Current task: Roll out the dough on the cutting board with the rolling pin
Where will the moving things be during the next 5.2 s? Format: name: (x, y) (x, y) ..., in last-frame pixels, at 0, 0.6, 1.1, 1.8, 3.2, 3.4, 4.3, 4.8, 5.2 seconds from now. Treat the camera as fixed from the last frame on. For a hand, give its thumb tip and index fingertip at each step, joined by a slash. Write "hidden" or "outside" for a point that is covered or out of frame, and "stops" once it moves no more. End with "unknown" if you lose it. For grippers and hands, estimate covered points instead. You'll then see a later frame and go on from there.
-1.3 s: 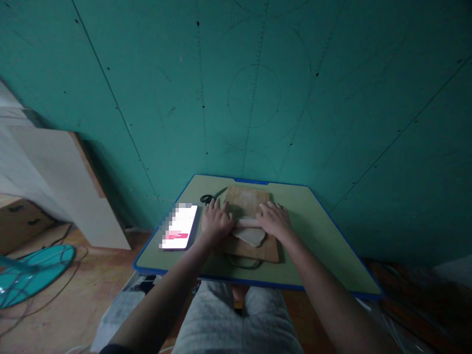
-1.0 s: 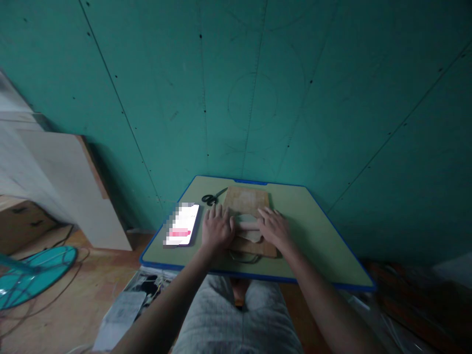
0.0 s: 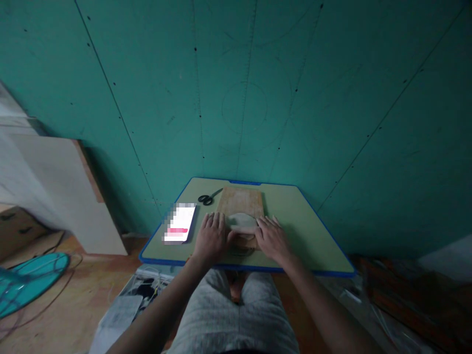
wooden rolling pin: (242, 229) (242, 219) (242, 216) (243, 218) (242, 233) (240, 236) (253, 237) (253, 235) (240, 232)
left hand: (234, 231)/(224, 216) (232, 209)/(230, 204) (227, 201)/(225, 200) (231, 207)/(226, 201) (230, 248)/(227, 230) (226, 255)/(230, 237) (241, 273)/(261, 255) (234, 268)/(257, 252) (219, 243)/(233, 233)
right hand: (256, 227)/(255, 221) (252, 213)/(248, 212) (252, 198)/(250, 198) (254, 209)/(254, 203) (260, 229)/(256, 220) (256, 220)/(253, 215) (249, 208)/(247, 204) (252, 208)/(250, 205) (247, 207)/(242, 206)

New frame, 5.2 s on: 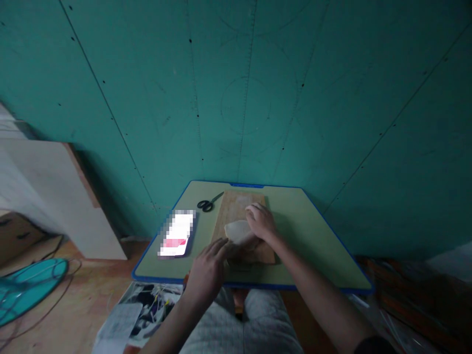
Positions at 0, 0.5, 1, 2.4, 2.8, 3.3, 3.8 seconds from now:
wooden rolling pin: (242, 242) (236, 238) (230, 234) (226, 222) (225, 225) (225, 233) (236, 238)
left hand: (219, 256)/(234, 244) (229, 246)/(226, 233) (224, 231)/(221, 230) (210, 205)/(210, 210) (213, 220)/(211, 226) (220, 235)/(214, 238) (223, 232)/(216, 236)
right hand: (249, 213)/(244, 211) (241, 202)/(240, 206) (237, 200)/(237, 203) (233, 192)/(233, 194) (230, 204)/(229, 205) (226, 222)/(227, 223) (248, 219)/(248, 226)

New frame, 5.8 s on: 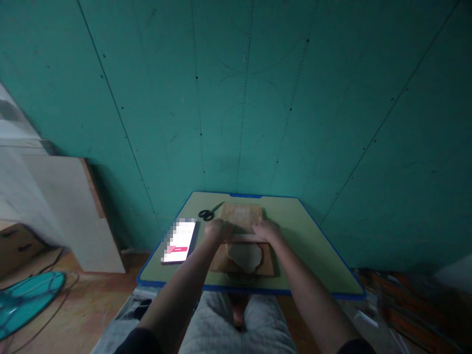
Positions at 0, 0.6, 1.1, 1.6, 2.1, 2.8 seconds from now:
wooden rolling pin: (241, 238) (245, 248) (229, 219) (235, 226) (241, 234) (238, 230)
flattened dough: (245, 256) (245, 256) (246, 259) (240, 240) (246, 241) (246, 241)
left hand: (228, 231)/(226, 231) (236, 238)/(229, 237) (216, 224)/(213, 233) unknown
right hand: (253, 226)/(257, 219) (257, 234)/(259, 227) (252, 269)/(257, 243) (240, 251)/(240, 231) (258, 217)/(254, 218) (248, 216)/(250, 214)

